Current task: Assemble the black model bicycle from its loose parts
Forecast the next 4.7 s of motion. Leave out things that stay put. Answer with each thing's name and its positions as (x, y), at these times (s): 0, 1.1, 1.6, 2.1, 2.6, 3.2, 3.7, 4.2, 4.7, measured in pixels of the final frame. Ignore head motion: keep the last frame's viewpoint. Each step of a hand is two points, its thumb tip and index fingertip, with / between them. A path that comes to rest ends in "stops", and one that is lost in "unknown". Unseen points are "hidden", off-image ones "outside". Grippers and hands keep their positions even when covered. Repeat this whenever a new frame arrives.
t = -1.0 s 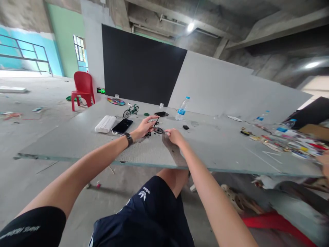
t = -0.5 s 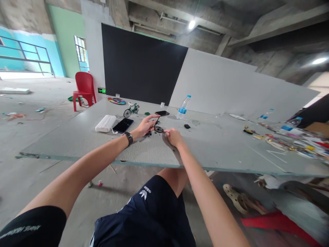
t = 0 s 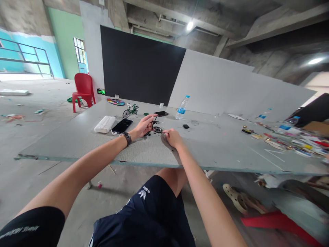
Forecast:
black model bicycle front wheel: (158, 130) (158, 130) (158, 129) (160, 125) (161, 123) (158, 124) stops
black model bicycle front fork: (154, 121) (149, 117) (150, 119) stops
left hand: (155, 117)/(157, 116) (150, 113)/(151, 116) (154, 117)/(153, 119) (154, 118)/(152, 118) (153, 117)/(151, 120) (158, 124)/(155, 122) stops

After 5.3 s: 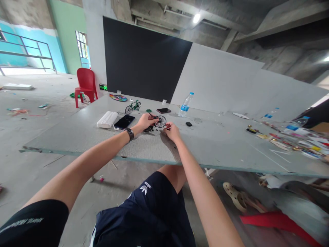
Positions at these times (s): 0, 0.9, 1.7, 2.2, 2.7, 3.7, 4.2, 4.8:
small black screwdriver: (168, 126) hidden (167, 126) (167, 126) (167, 127) (171, 120) (171, 121) hidden

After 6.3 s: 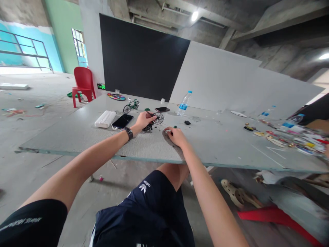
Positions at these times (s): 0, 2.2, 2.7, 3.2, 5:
black model bicycle front wheel: (158, 118) (159, 120) (160, 122) (159, 122) (150, 107)
black model bicycle front fork: (151, 115) (152, 116) (153, 117) (153, 117) (143, 106)
left hand: (157, 117)/(154, 117) (158, 118)/(155, 117) (159, 121)/(157, 119) (159, 121)/(157, 120) (149, 108)/(146, 107)
right hand: (165, 132)/(165, 131) (175, 133)/(177, 131) (174, 133)/(176, 131) unknown

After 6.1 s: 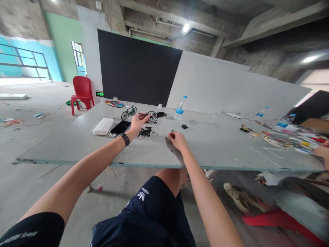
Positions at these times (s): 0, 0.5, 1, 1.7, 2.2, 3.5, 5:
black model bicycle front wheel: (152, 117) (160, 123) (161, 126) (158, 123) (156, 122) stops
black model bicycle front fork: (144, 115) (152, 119) (154, 123) (150, 120) (148, 119) stops
left hand: (150, 116)/(147, 116) (158, 121)/(154, 119) (161, 125)/(158, 125) (156, 122)/(154, 122) (155, 120)/(152, 120) (151, 117)/(149, 117) (153, 119)/(150, 119)
right hand: (167, 136)/(168, 133) (166, 129)/(167, 128) (164, 126)/(164, 128) (163, 126)/(164, 123) (164, 130)/(157, 130) (162, 131)/(157, 131) (179, 125)/(176, 123)

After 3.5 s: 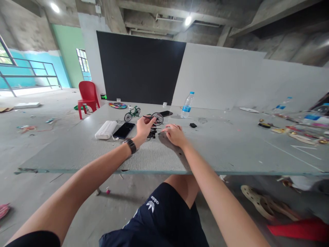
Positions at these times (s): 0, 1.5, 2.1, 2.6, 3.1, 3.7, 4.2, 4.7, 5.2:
black model bicycle front wheel: (157, 119) (159, 121) (169, 128) (179, 145) (174, 145) (173, 143) (172, 142) (174, 147) (175, 148)
black model bicycle front fork: (149, 117) (151, 120) (161, 125) (171, 140) (165, 142) (166, 145) (166, 142) (166, 147) (167, 147)
left hand: (155, 118)/(153, 118) (158, 119)/(153, 119) (168, 126)/(163, 126) (180, 143)/(175, 143) (174, 143)/(169, 146) (173, 147)/(171, 149) (173, 143)/(172, 145) (174, 149)/(171, 150) (174, 148)/(172, 151)
right hand: (168, 132)/(162, 132) (187, 124)/(183, 123) (177, 124)/(173, 124) (164, 130)/(160, 128) (162, 135)/(159, 130) (162, 137)/(154, 135) (167, 131)/(164, 132) (174, 125)/(171, 127) (164, 131)/(166, 131)

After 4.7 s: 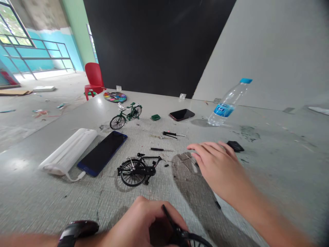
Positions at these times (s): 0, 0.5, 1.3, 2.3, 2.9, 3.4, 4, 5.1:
black model bicycle front wheel: (196, 242) outside outside outside outside outside outside (176, 195)
black model bicycle front fork: (174, 226) (175, 229) (173, 229) (174, 231) (173, 230) (173, 230) (174, 230) (154, 181)
tiny silver axle pin: hidden hidden (189, 160) (180, 162) (185, 160) (185, 160) (185, 160) (191, 158)
left hand: outside/(187, 236) outside/(187, 240) outside/(183, 242) outside/(185, 244) outside/(186, 246) outside/(187, 245) outside/(186, 244) (173, 193)/(163, 183)
right hand: (198, 153)/(189, 151) (175, 156)/(179, 157) (191, 156)/(192, 159) (192, 162)/(177, 160) (199, 165)/(181, 165) unknown

